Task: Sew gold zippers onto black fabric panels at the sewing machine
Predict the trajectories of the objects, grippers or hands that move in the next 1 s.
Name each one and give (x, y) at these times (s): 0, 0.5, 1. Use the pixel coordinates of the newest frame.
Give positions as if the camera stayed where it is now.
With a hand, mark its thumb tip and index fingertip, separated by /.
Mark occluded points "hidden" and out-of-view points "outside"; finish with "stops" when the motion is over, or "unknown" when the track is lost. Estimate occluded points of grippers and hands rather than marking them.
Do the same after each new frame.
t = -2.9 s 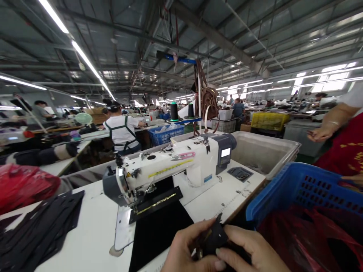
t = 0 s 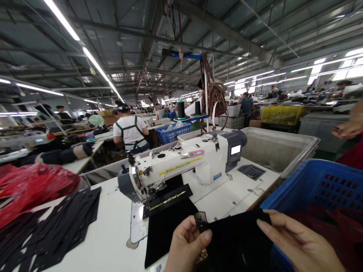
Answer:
right hand: (260, 228)/(257, 221) (259, 220)/(261, 221) (263, 216)/(263, 213)

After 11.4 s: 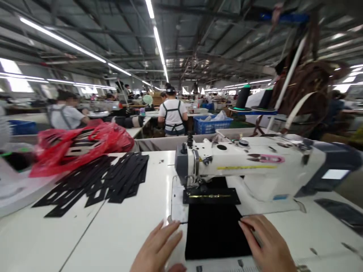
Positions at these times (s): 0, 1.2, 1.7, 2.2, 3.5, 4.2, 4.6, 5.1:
black fabric panel with gold zipper: (214, 221) (216, 209) (216, 205) stops
left hand: (181, 264)/(184, 237) (188, 202)/(190, 202) (188, 199)/(190, 200) (189, 199)/(191, 200) (190, 200)/(191, 201) (190, 198)/(190, 200) stops
right hand: (244, 223)/(242, 221) (196, 204)/(192, 206) (200, 198)/(190, 194) (200, 198)/(189, 195) (198, 200)/(190, 199) (197, 196)/(188, 196) stops

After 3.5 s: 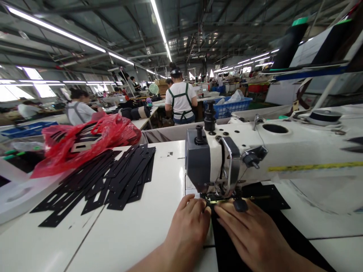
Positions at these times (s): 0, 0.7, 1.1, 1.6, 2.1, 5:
black fabric panel with gold zipper: (258, 223) (258, 217) (258, 216) (258, 217) (258, 215) (267, 250)
left hand: (211, 213)/(213, 212) (212, 210)/(212, 210) (212, 209)/(212, 207) (210, 206)/(211, 207) (210, 205)/(211, 207) unknown
right hand: (226, 218)/(211, 212) (223, 209)/(208, 205) (220, 209)/(205, 201) (221, 209)/(205, 201) (223, 208)/(209, 199) unknown

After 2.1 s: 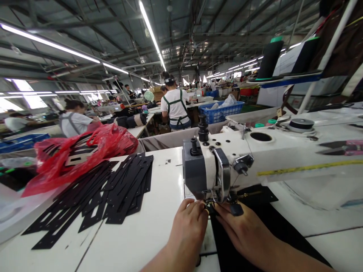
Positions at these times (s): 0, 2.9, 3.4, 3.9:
black fabric panel with gold zipper: (254, 218) (263, 251) stops

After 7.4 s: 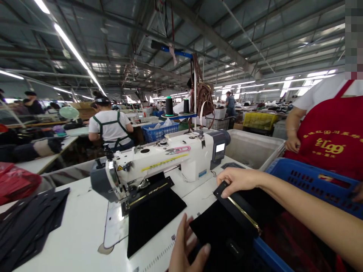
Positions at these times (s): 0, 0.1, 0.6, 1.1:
black fabric panel with gold zipper: (228, 227) (227, 230) (223, 239) (219, 242)
right hand: (223, 200)/(222, 192) (221, 204)/(220, 196) (208, 197)/(220, 199) (204, 199)/(218, 202)

